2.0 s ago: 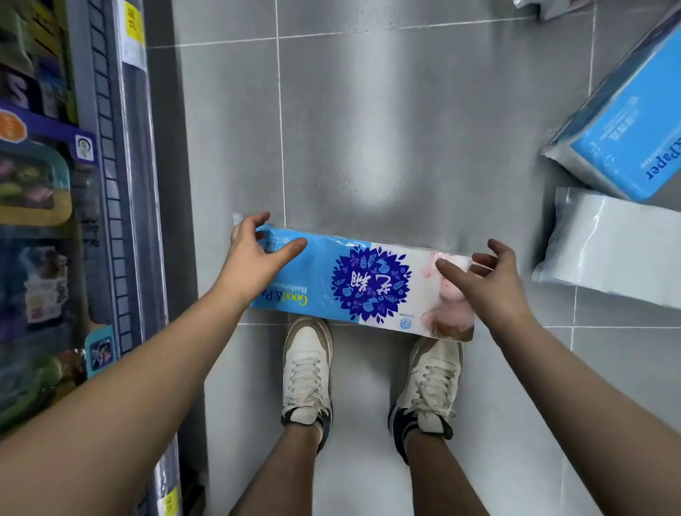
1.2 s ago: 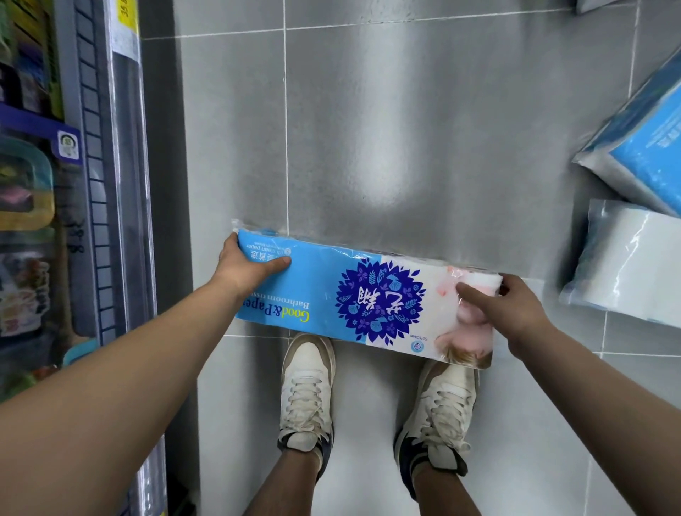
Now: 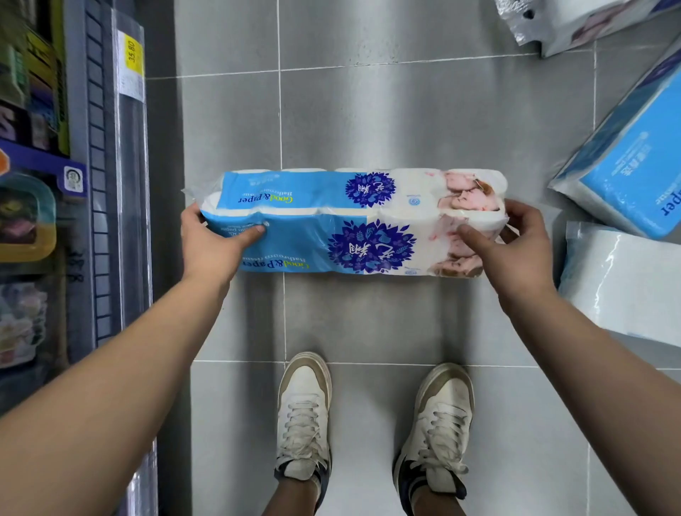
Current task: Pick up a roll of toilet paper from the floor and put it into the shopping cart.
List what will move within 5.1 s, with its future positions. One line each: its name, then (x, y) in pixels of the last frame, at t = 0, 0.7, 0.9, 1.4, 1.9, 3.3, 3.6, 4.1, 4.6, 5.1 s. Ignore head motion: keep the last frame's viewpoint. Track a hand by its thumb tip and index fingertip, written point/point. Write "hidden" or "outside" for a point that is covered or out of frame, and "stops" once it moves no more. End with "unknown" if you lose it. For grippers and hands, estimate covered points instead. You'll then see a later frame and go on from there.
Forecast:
blue and white toilet paper pack: (353, 221) (358, 243) (357, 254) (358, 252) (363, 184) hidden hidden hidden hidden hidden
left hand: (264, 228)/(215, 205) (268, 272)/(194, 207) (269, 281)/(229, 204) (273, 281)/(248, 220) (216, 246)/(176, 124) unknown
right hand: (460, 228)/(496, 204) (442, 277)/(505, 237) (436, 286)/(484, 219) (446, 275)/(464, 221) (507, 237)/(554, 123) unknown

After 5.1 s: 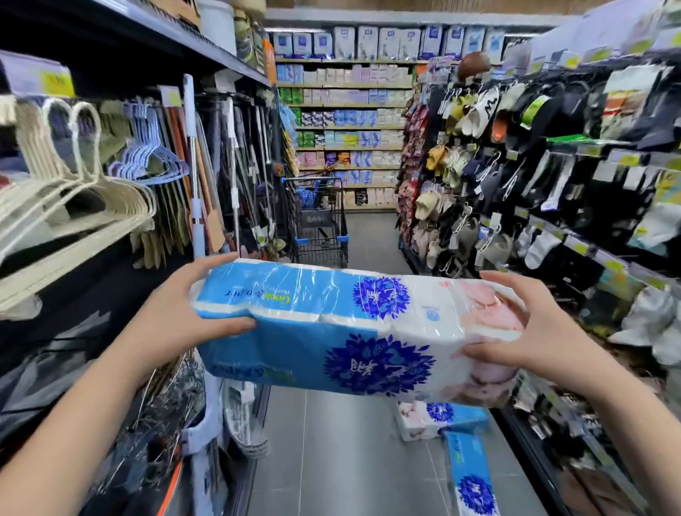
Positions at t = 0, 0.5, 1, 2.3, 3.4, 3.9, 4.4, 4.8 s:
blue and white toilet paper pack: (360, 330) (372, 232) (365, 208) (376, 169) (342, 160) (330, 161) (328, 172) (326, 196)
left hand: (251, 330)/(244, 267) (310, 235)/(299, 199) (327, 211)/(316, 184) (353, 173)/(346, 158) (329, 169)/(319, 157) (322, 174)/(308, 166) (329, 186)/(316, 183) (331, 212)/(318, 210)
right hand: (466, 359)/(475, 276) (429, 244)/(434, 201) (408, 216)/(411, 191) (398, 174)/(398, 161) (359, 165)/(353, 156) (334, 173)/(324, 162) (326, 184)/(312, 179) (328, 200)/(312, 200)

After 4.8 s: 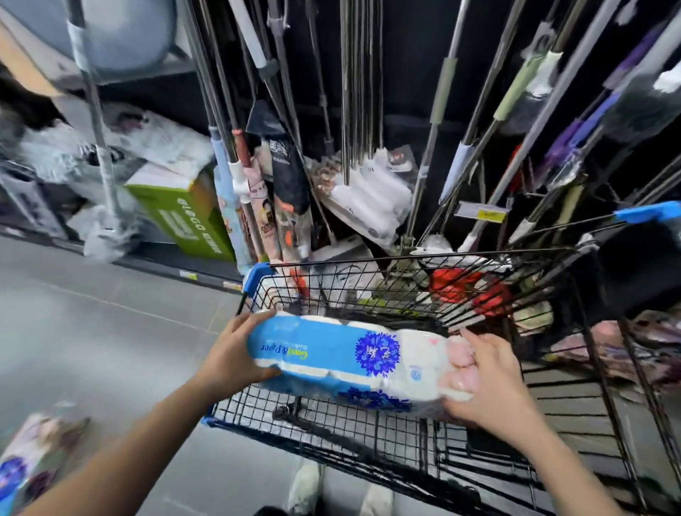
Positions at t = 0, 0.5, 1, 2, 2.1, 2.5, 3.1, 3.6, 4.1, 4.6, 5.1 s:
blue and white toilet paper pack: (362, 364) (345, 383) (337, 400) (334, 409) stops
left hand: (278, 374)/(278, 314) (277, 400)/(276, 348) (275, 415)/(271, 361) (303, 330)/(295, 296) (307, 300)/(299, 267) (249, 180)/(225, 124) outside unknown
right hand: (444, 406)/(461, 333) (400, 423)/(428, 360) (399, 439)/(417, 375) (374, 330)/(393, 301) (369, 303)/(389, 273) (314, 169)/(336, 118) outside outside outside outside outside

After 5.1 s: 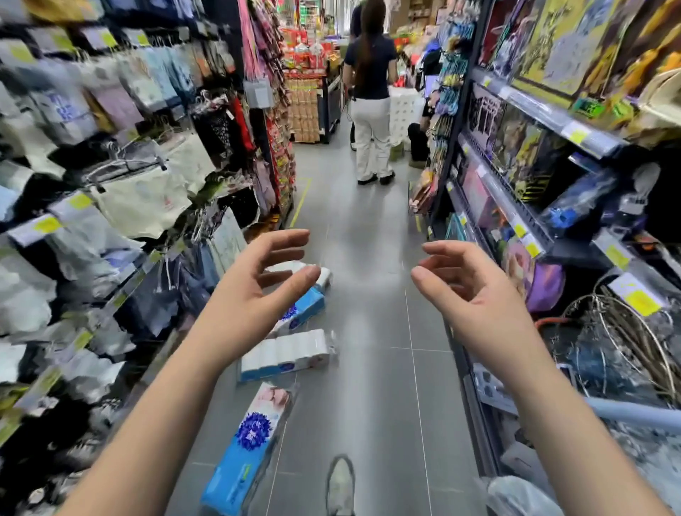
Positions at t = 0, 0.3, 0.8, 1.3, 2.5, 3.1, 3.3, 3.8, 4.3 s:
left hand: (314, 268)/(311, 234) (337, 174)/(334, 158) (352, 118)/(348, 112) (357, 99)/(348, 98) (273, 80)/(261, 80) (273, 107)/(265, 109) (285, 113)/(281, 115) (302, 173)/(301, 181) (308, 231)/(311, 241)
right hand: (418, 271)/(424, 251) (406, 177)/(409, 165) (395, 123)/(397, 117) (383, 100)/(382, 96) (280, 73)/(273, 72) (258, 97)/(251, 100) (261, 109)/(255, 111) (267, 169)/(263, 175) (273, 230)/(268, 233)

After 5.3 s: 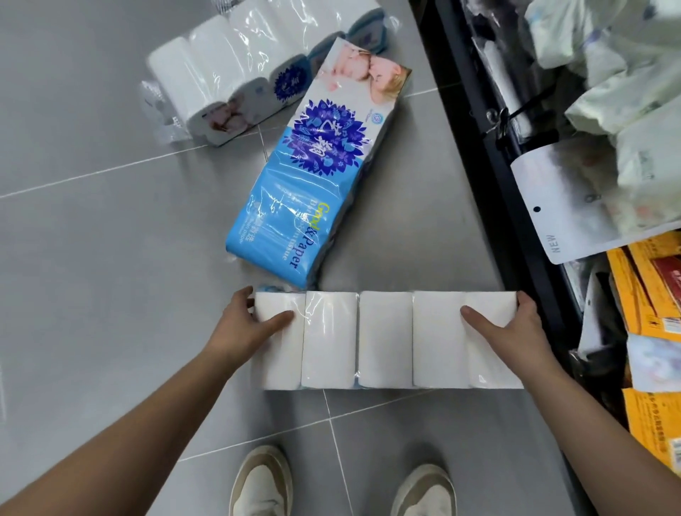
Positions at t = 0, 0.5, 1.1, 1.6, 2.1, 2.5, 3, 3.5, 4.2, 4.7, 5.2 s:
blue and white toilet paper pack: (386, 339) (384, 340) (362, 346) (359, 351) (360, 371) (361, 370) (331, 438) hidden hidden hidden hidden
left hand: (294, 315)/(256, 288) (301, 321)/(268, 301) (271, 352)/(226, 309) (261, 381)/(218, 321) (267, 402)/(252, 312) (266, 403)/(257, 317) outside unknown
right hand: (463, 310)/(517, 292) (468, 307)/(507, 293) (467, 344)/(501, 317) (470, 392)/(514, 345) (448, 430)/(476, 333) (462, 441)/(474, 347) outside unknown

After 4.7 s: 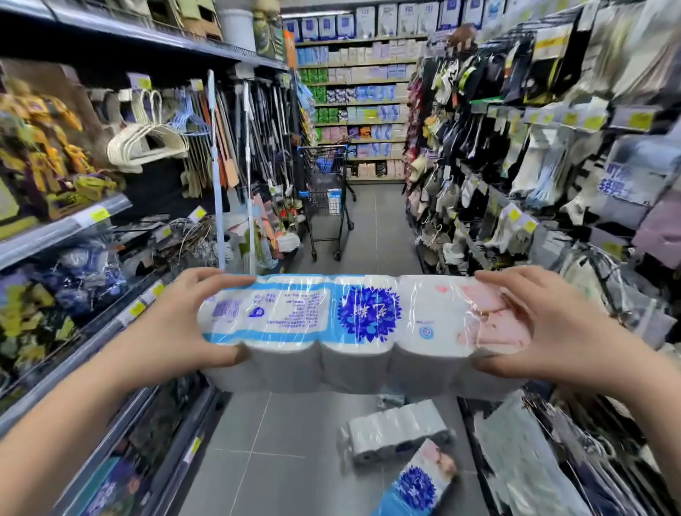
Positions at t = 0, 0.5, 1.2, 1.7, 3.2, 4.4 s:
blue and white toilet paper pack: (365, 332) (252, 261) (263, 203) (299, 177) (334, 145) (327, 140)
left hand: (246, 353)/(259, 283) (177, 278)/(187, 233) (213, 210)/(220, 184) (260, 182)/(264, 162) (311, 150)/(315, 139) (312, 146)/(311, 139)
right hand: (482, 371)/(473, 274) (322, 281)/(330, 224) (307, 214)/(315, 182) (332, 183)/(336, 160) (351, 149)/(356, 139) (344, 141)/(343, 134)

